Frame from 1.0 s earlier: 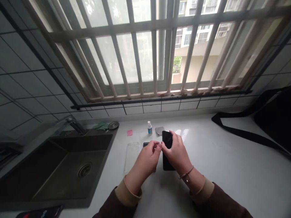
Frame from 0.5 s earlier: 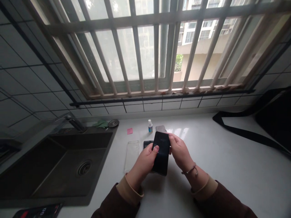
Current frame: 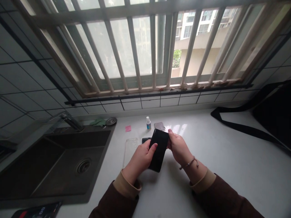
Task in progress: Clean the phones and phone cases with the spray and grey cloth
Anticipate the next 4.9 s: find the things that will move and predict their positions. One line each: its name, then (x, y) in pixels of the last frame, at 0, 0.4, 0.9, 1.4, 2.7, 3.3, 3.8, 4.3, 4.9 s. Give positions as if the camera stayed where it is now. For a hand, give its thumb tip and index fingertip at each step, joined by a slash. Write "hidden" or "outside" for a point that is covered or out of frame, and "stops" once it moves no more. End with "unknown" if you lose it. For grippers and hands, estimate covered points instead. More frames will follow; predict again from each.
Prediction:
large black smartphone: (158, 150) (159, 151) (160, 151) (156, 147) (152, 148) (152, 149) (152, 148) (153, 150) (157, 149)
left hand: (158, 144)/(156, 149) (158, 144)/(157, 148) (159, 145)/(159, 149) (153, 139)/(156, 142) (139, 133)/(144, 136) (138, 132)/(144, 137) (138, 131)/(145, 136) (154, 144)/(153, 134) (162, 152)/(158, 136)
right hand: (168, 129)/(166, 140) (169, 129)/(165, 136) (171, 129)/(168, 138) (167, 130)/(161, 138) (158, 140)/(159, 150) (158, 139)/(159, 150) (158, 138)/(157, 149) (156, 139)/(155, 145) (160, 145)/(160, 130)

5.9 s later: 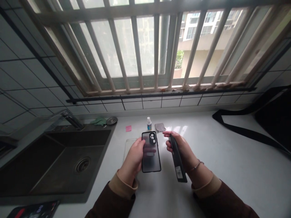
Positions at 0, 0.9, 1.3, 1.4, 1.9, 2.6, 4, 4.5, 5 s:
large black smartphone: hidden (177, 166) (173, 170) (174, 171) (175, 170) (183, 155) (182, 157) (184, 155) (184, 155)
dark phone case: (151, 152) (162, 153) (162, 153) (162, 153) (162, 153) (164, 152) (164, 153) (164, 155) (164, 155)
left hand: (147, 140)/(149, 139) (137, 147)/(137, 143) (153, 148)/(153, 137) (155, 149)/(155, 139) (155, 150)/(154, 140) (168, 169)/(166, 154) (166, 170)/(166, 155) (153, 143)/(154, 146) (136, 138)/(138, 140)
right hand: (171, 131)/(165, 132) (162, 143)/(164, 143) (160, 146)/(163, 143) (160, 147)/(163, 144) (160, 147)/(163, 144) (174, 134)/(179, 133) (169, 136)/(174, 134) (171, 131)/(174, 129) (153, 127)/(152, 123)

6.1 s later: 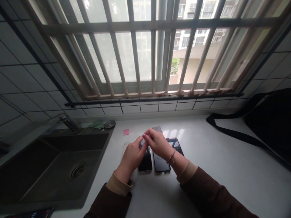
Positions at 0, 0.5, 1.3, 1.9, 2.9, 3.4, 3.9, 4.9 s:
small spray bottle: (142, 144) (140, 140) (140, 139) (139, 139) (142, 142) (149, 142) (146, 148) (153, 158)
grey cloth: (157, 129) (157, 129) (155, 130) (153, 131) (145, 144) (155, 146) (170, 132) (164, 135)
small clear bottle cap: hidden (169, 123) (147, 133) stops
left hand: (147, 141)/(146, 143) (145, 140)/(144, 137) (142, 140)/(141, 134) (142, 140)/(139, 133) (147, 140)/(151, 140) (154, 146)/(159, 145) (147, 140)/(155, 142) (147, 141)/(162, 152)
right hand: (144, 136)/(145, 137) (168, 126)/(169, 125) (148, 134)/(147, 132) (153, 135)/(156, 133) (154, 144)/(153, 144) (160, 140)/(158, 145) (172, 132)/(172, 137) (167, 138)/(166, 140)

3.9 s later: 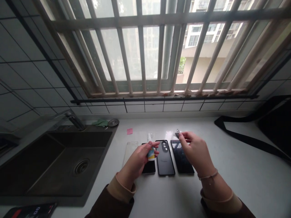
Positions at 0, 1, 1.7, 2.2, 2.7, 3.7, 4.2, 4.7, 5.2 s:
small spray bottle: (151, 150) (157, 161) (157, 168) (158, 170) (159, 170) (165, 160) (174, 150) (172, 147) (178, 142)
grey cloth: (178, 134) (172, 137) (159, 161) (161, 161) (162, 161) (161, 153) (148, 142) (154, 145) (164, 145)
left hand: (152, 141)/(160, 143) (152, 142)/(168, 155) (165, 158)/(168, 162) (162, 155)/(170, 161) (164, 163)/(167, 161) unknown
right hand: (179, 134)/(179, 139) (174, 141)/(172, 142) (162, 156)/(162, 160) (163, 153)/(162, 157) (161, 152)/(162, 155) (164, 144)/(162, 148) (173, 137)/(166, 137) (162, 147)/(163, 138) (169, 141)/(170, 140)

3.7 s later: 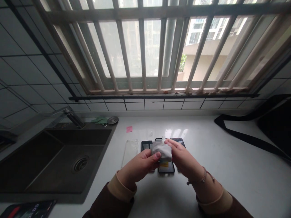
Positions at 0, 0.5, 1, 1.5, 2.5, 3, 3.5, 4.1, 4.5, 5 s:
small spray bottle: (165, 159) (174, 149) (172, 145) (179, 140) (185, 137) (175, 143) (174, 144) (168, 149) stops
grey cloth: (161, 151) (148, 141) (154, 144) (163, 144) (168, 141) (160, 153) (156, 144) stops
right hand: (164, 143)/(161, 146) (173, 136)/(166, 135) (162, 145)/(163, 136) (169, 139)/(170, 138) (175, 136)/(177, 135) (165, 146)/(167, 144) (174, 135)/(167, 138) (161, 148)/(158, 136) (160, 148)/(157, 140) (161, 148)/(157, 138)

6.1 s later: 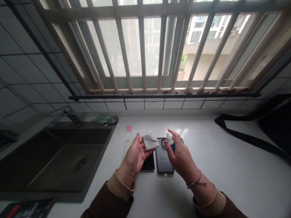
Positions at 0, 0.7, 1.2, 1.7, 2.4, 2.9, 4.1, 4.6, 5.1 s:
small spray bottle: (171, 143) (166, 125) (162, 127) stops
grey cloth: (151, 142) (153, 148) (153, 148) (156, 147) (163, 143) (157, 157) (160, 140) (160, 140) (150, 152)
clear phone case: (128, 149) (128, 149) (128, 149) (128, 149) (131, 155) (134, 142) (161, 157) (160, 158) (153, 148)
left hand: (141, 134)/(151, 135) (152, 143)/(155, 144) (150, 142)/(152, 141) (152, 141)/(156, 140) (127, 140)/(124, 144) (130, 134)/(129, 133) (156, 143)/(164, 137) (156, 143)/(167, 140) (146, 138)/(150, 133)
right hand: (166, 142)/(167, 132) (163, 124)/(165, 123) (159, 128)/(161, 122) (158, 140)/(156, 148) (167, 136)/(161, 139) (161, 146)/(159, 154) (165, 143)/(159, 138) (163, 146)/(156, 141) (153, 158)/(145, 157)

